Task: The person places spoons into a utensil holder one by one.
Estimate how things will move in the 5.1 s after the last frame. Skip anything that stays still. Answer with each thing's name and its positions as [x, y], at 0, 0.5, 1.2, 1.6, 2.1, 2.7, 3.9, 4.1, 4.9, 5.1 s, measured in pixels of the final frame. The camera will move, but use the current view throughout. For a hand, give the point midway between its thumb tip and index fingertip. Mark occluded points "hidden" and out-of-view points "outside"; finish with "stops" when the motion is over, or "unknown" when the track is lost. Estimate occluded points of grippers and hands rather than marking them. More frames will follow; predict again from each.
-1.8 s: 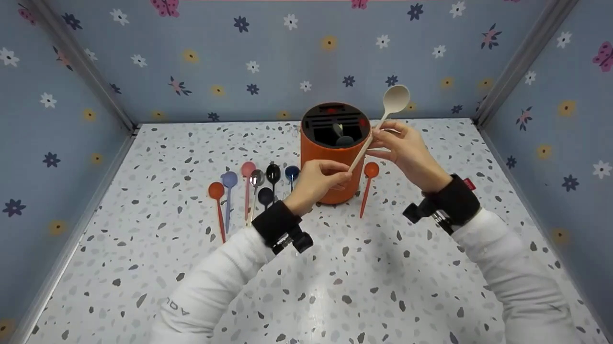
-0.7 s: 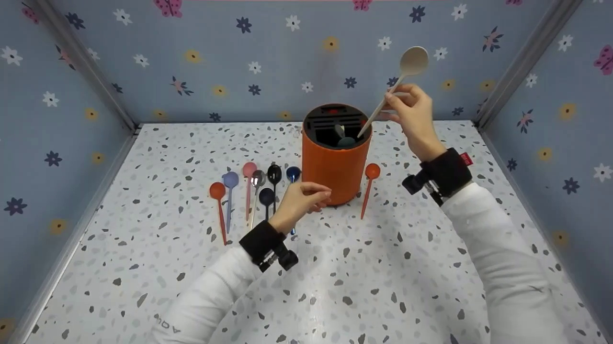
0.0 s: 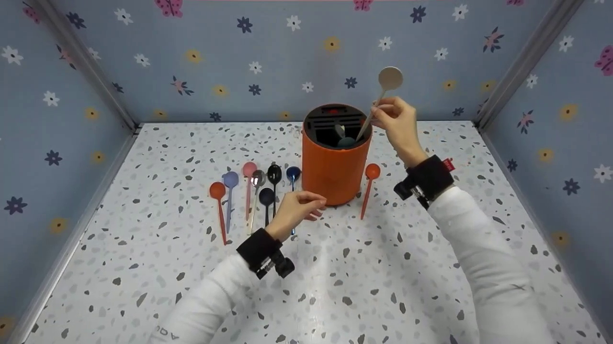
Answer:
cream plastic spoon: [376, 106] [371, 111] [360, 132] stops
left hand: [318, 197] [315, 200] [311, 202] [309, 201] [305, 201] [297, 194] [287, 184] [286, 188] [286, 195] [285, 195]
right hand: [366, 103] [361, 112] [370, 125] [369, 139] [366, 159] [363, 176] [364, 192] stops

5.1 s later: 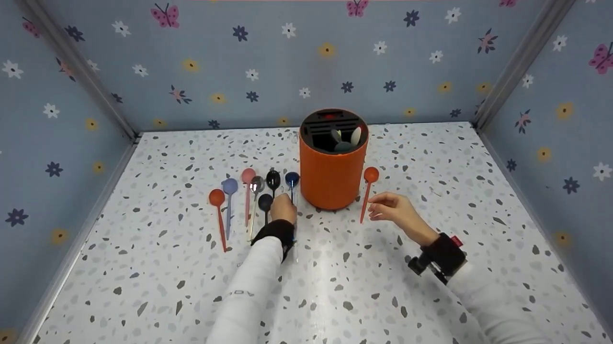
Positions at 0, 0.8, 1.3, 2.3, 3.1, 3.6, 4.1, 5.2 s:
shiny blue metal spoon: [293, 202] [289, 202] [292, 201] [300, 207] [311, 211] [317, 214] stops
left hand: [285, 201] [284, 199] [287, 198] [296, 204] [308, 211] [315, 214] [317, 215] [319, 211]
right hand: [363, 199] [366, 201] [367, 203] [358, 208] [342, 224] [331, 236] [328, 243] [328, 240]

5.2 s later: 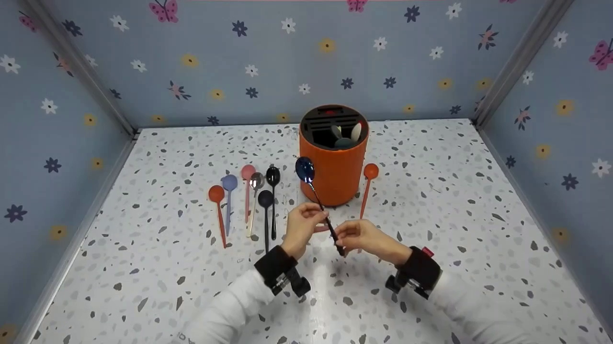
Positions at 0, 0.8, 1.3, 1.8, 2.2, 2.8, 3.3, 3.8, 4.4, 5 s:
shiny blue metal spoon: [321, 204] [323, 199] [325, 193] [324, 185] [322, 178] [322, 165] [320, 156] [319, 143] [312, 120] [294, 99]
left hand: [319, 207] [322, 200] [323, 194] [323, 187] [322, 179] [320, 165] [319, 156] [320, 145] [313, 122] [295, 102]
right hand: [328, 236] [330, 230] [333, 224] [333, 217] [333, 210] [334, 196] [333, 186] [334, 175] [337, 162] [347, 174]

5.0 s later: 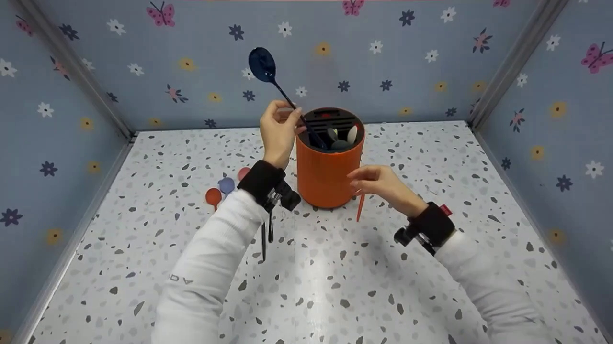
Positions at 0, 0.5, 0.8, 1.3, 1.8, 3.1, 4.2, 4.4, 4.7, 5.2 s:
shiny blue metal spoon: [290, 102] [293, 103] [295, 105] [300, 108] [300, 111] [305, 126] [306, 119] stops
left hand: [291, 105] [294, 105] [298, 109] [301, 113] [302, 118] [295, 124] [273, 154] [270, 158] [265, 163] [259, 176]
right hand: [344, 176] [351, 181] [353, 182] [353, 156] [345, 152] [345, 152] [346, 155] [348, 157] [350, 162] [350, 167]

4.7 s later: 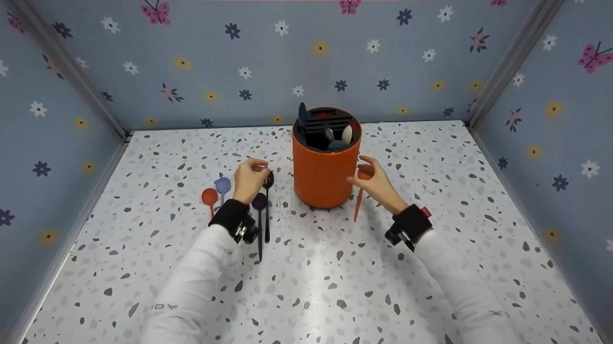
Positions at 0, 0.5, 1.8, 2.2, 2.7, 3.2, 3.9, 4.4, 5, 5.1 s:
matte dark navy spoon: [260, 226] [260, 226] [260, 226] [260, 226] [260, 224] [269, 218] [282, 205] [294, 204] [310, 202] [311, 201]
left hand: [262, 163] [255, 176] [252, 206] [253, 209] [252, 208] [254, 209] [263, 203] [277, 200] [292, 201] [293, 201]
right hand: [347, 162] [347, 167] [354, 187] [354, 191] [358, 196] [358, 198] [352, 198] [343, 201] [328, 217] [326, 218]

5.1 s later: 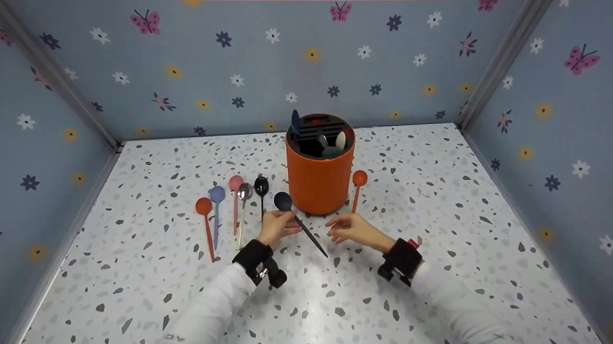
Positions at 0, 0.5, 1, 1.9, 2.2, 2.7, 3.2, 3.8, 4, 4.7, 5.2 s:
matte dark navy spoon: [301, 224] [309, 223] [307, 216] [305, 179] [303, 169] [290, 136] [285, 122] [289, 132] [293, 136] [307, 144] [307, 144]
left hand: [288, 209] [295, 208] [294, 200] [290, 163] [288, 151] [275, 121] [273, 107] [286, 133] [283, 139] [261, 173] [252, 187]
right hand: [322, 225] [316, 235] [316, 229] [316, 195] [315, 185] [328, 191] [336, 197] [337, 200] [342, 191] [338, 157] [336, 157]

